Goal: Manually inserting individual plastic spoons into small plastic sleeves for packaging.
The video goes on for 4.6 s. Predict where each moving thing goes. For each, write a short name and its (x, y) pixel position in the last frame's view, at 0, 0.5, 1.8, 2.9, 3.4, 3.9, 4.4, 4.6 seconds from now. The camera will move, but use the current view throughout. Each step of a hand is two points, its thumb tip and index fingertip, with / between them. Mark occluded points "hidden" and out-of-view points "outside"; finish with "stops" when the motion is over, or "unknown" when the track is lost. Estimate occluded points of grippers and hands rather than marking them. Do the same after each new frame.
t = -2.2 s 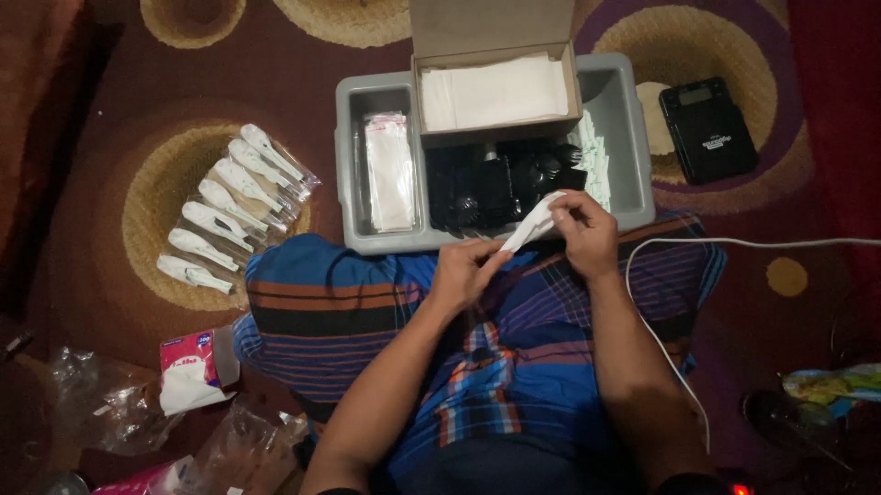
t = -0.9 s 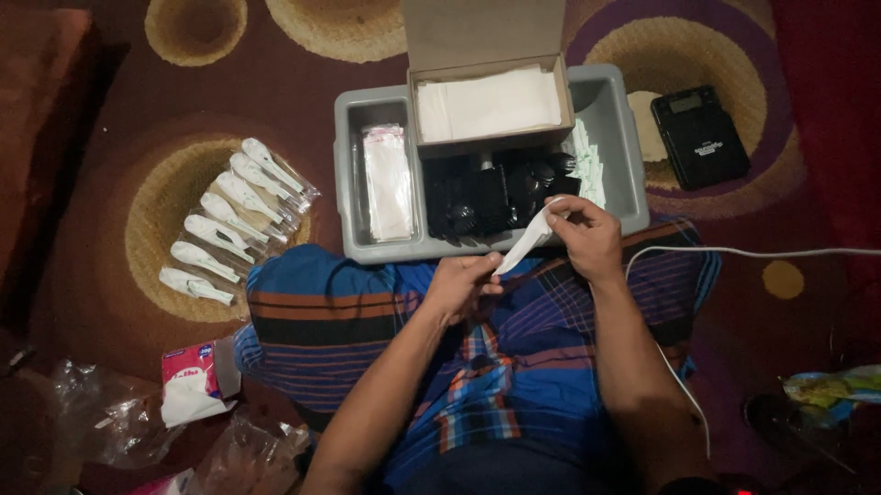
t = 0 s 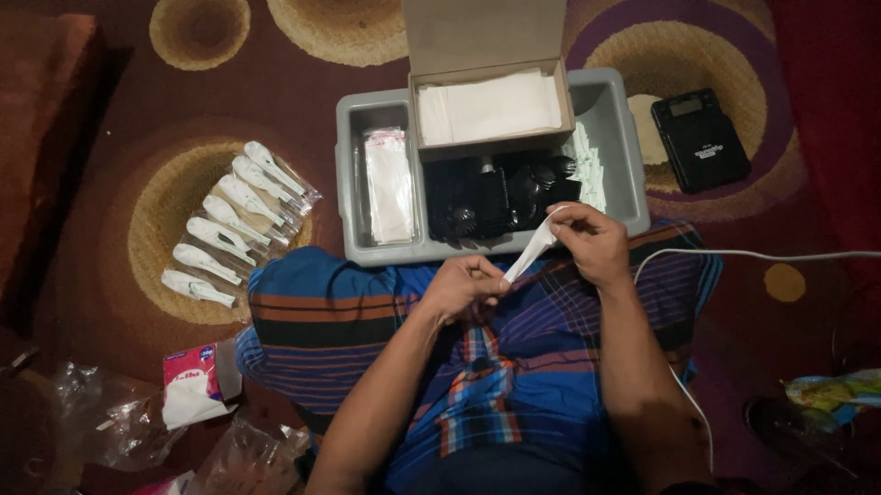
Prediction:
napkin-wrapped plastic spoon: (537, 246) (539, 240) (499, 195) (501, 193) (496, 190) (509, 199) stops
paper-wrapped toothpick: hidden hidden hidden (620, 169) (518, 220) (502, 226) stops
left hand: (509, 285)/(502, 279) (505, 275)/(505, 270) (487, 248)/(476, 241) (486, 244)/(479, 238) (486, 243)/(477, 237) (489, 247)/(479, 241) (494, 253)/(488, 244) (497, 257)/(489, 244)
right hand: (548, 227)/(553, 217) (553, 222)/(558, 213) (589, 203)/(588, 206) (609, 193)/(617, 199) (504, 238)/(509, 236) (497, 242)/(503, 243) stops

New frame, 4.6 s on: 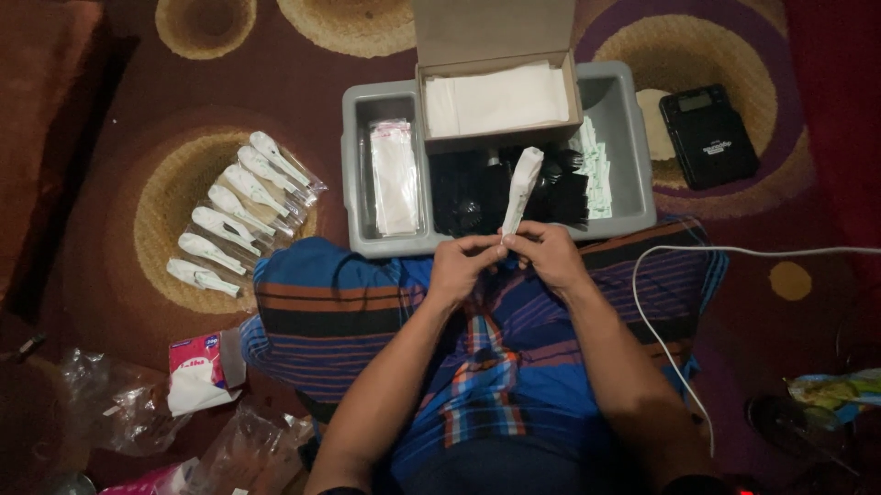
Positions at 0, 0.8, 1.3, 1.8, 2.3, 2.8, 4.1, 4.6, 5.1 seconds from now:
napkin-wrapped plastic spoon: (522, 191) (535, 192) (533, 194) (527, 197) (526, 197) (525, 198) (512, 208) (511, 209) (539, 208)
paper-wrapped toothpick: (515, 214) (521, 220) (519, 222) (513, 225) (511, 225) (511, 226) (503, 235) (503, 236) (523, 236)
clear plastic sleeve: hidden hidden hidden hidden hidden (388, 167) (377, 153) (374, 168) (454, 221)
left hand: (505, 252)/(497, 239) (437, 218)/(434, 213) (389, 194)/(391, 199) (391, 190)/(392, 194) (393, 193)/(394, 197) (384, 186)/(390, 195) (379, 191)/(384, 184) (377, 190)/(384, 185) (424, 204)/(435, 185)
right hand: (503, 238)/(506, 236) (510, 241)/(513, 244) (506, 234)/(508, 239) (497, 234)/(502, 241) (495, 236)/(500, 243) (496, 239)/(500, 244) (492, 250)/(501, 255) (493, 252)/(500, 257) (511, 248)/(504, 225)

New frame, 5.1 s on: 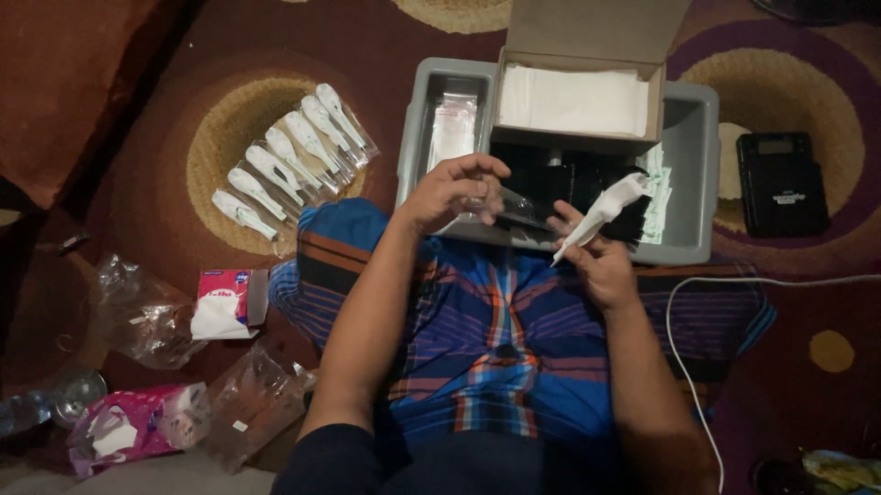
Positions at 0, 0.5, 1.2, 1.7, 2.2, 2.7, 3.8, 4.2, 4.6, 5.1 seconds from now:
napkin-wrapped plastic spoon: (602, 213) (611, 201) (618, 202) (639, 205) (577, 205) (530, 237) (526, 241) stops
paper-wrapped toothpick: (578, 238) hidden hidden hidden (562, 233) (533, 259) stops
clear plastic sleeve: (512, 209) (525, 205) (540, 241) (555, 227) (505, 196) (492, 189) (499, 188) (492, 176) (499, 189) (500, 187)
left hand: (487, 186)/(501, 169) (469, 147)/(494, 152) (537, 237)/(525, 234) (551, 246)/(556, 228) (511, 196)/(506, 190) (492, 185)/(487, 180) (500, 190)/(492, 182) (504, 197)/(498, 188) (500, 195)/(495, 191) (506, 198)/(502, 193)
right hand: (564, 248)/(561, 224) (577, 234)/(572, 225) (582, 234)/(574, 225) (598, 235)/(588, 228) (546, 247)/(546, 242) (531, 277)/(533, 275) stops

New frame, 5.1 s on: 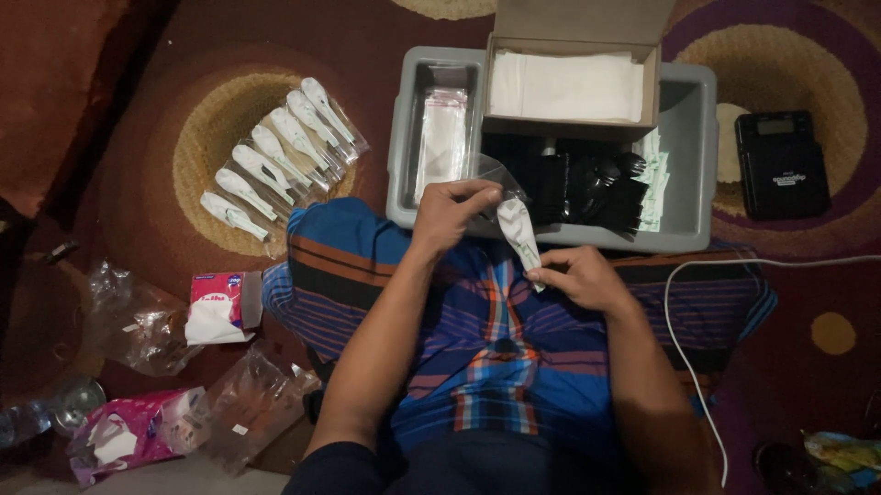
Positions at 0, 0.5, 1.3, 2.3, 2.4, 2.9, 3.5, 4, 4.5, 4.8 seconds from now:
napkin-wrapped plastic spoon: (520, 238) (519, 242) (522, 248) (526, 224) (522, 224) (511, 221) (514, 228) (516, 224) (520, 224) (528, 218)
clear plastic sleeve: (496, 182) (497, 181) (493, 200) (508, 158) (503, 170) (495, 181) (507, 180) (510, 174) (518, 184) (521, 177)
left hand: (502, 193)/(498, 188) (504, 201)/(502, 193) (507, 237)/(507, 203) (494, 191)/(473, 166) (510, 196)/(473, 167) (513, 197)/(476, 173) (500, 203)/(496, 161) (498, 195)/(485, 163) (510, 203)/(505, 188) (516, 210)/(519, 192)
right hand: (532, 277)/(529, 272) (531, 282)/(530, 279) (533, 293)/(533, 289) (532, 264)/(532, 260) (531, 254)/(532, 252) (529, 251)/(533, 247) (524, 267)/(524, 262) (526, 262)/(526, 258) stops

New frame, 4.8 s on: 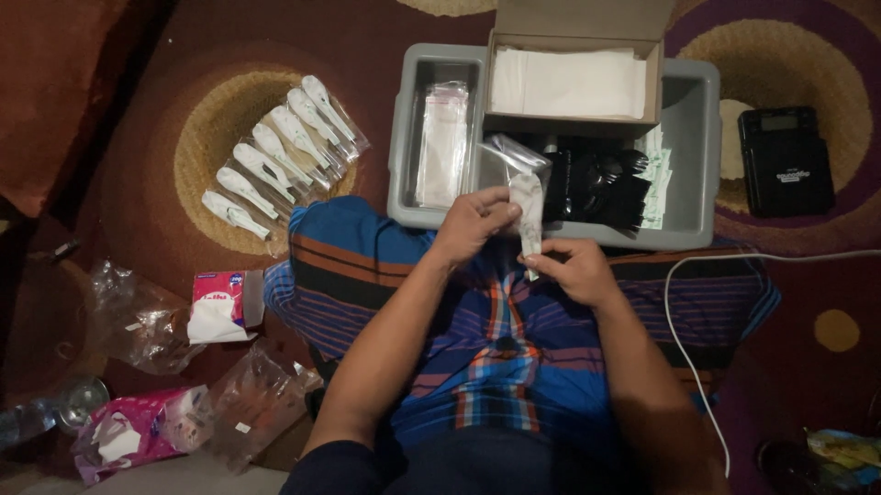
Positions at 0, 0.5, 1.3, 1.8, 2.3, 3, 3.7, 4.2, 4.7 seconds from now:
napkin-wrapped plastic spoon: (527, 217) (538, 209) (532, 211) (513, 190) (515, 185) (509, 177) (504, 176) (510, 174) (447, 154)
paper-wrapped toothpick: (530, 243) (538, 234) (533, 236) (521, 217) (525, 212) (521, 207) (516, 204) (521, 203) (461, 186)
clear plastic sleeve: (520, 176) (539, 179) (528, 185) (510, 182) (514, 182) (510, 181) (507, 180) (513, 180) (458, 168)
left hand: (516, 209)/(518, 191) (526, 236)/(528, 210) (533, 232)/(530, 211) (520, 214)/(509, 199) (529, 216)/(515, 187) (531, 218)/(519, 210) (524, 217)/(511, 213) (528, 219)/(519, 206) (467, 197)/(457, 186)
right hand: (523, 259)/(524, 256) (531, 250)/(536, 251) (529, 257)/(532, 254) (530, 255)/(529, 255) (534, 252)/(530, 246) (534, 250)/(536, 242) (532, 250)/(539, 231) (532, 248)/(536, 242) (502, 290)/(500, 265)

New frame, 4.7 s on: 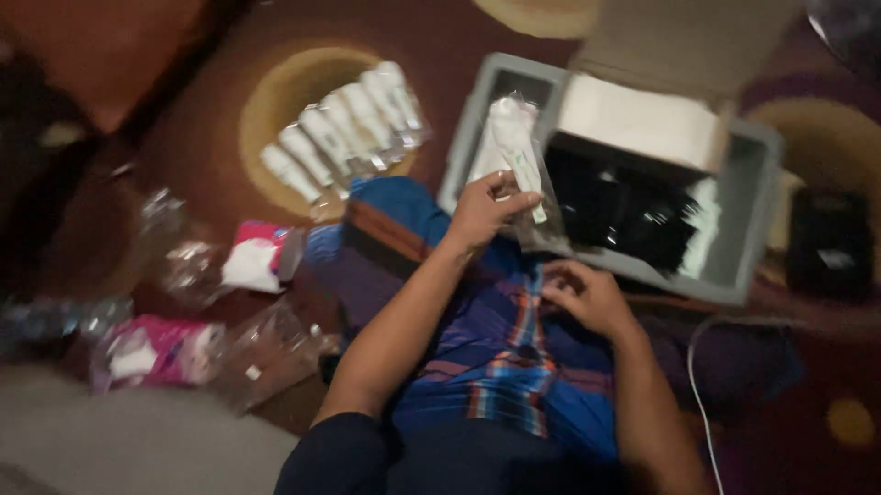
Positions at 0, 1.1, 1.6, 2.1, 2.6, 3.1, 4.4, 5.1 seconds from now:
napkin-wrapped plastic spoon: (518, 154) (286, 178) stops
clear plastic sleeve: (523, 170) (291, 184) stops
small red and white tissue pack: (262, 257) (262, 257) (288, 260) (203, 280) (144, 310) (205, 290) stops
crumpled clear plastic bag: (182, 252) (182, 252) (182, 252) (132, 247) (112, 271) stops
left hand: (534, 198)/(523, 186) (301, 195)/(288, 189) (298, 249)/(253, 238) (205, 259)/(155, 263) (178, 238)/(123, 254) (533, 196)/(526, 170) (527, 171)/(526, 166) (625, 94)/(615, 92)
right hand: (543, 296)/(546, 271) (532, 288)/(535, 291) (529, 290)/(535, 294) (526, 284)/(531, 289) (528, 287)/(533, 287) (582, 294)/(585, 290) (712, 248)/(713, 237) (752, 246)/(754, 237)

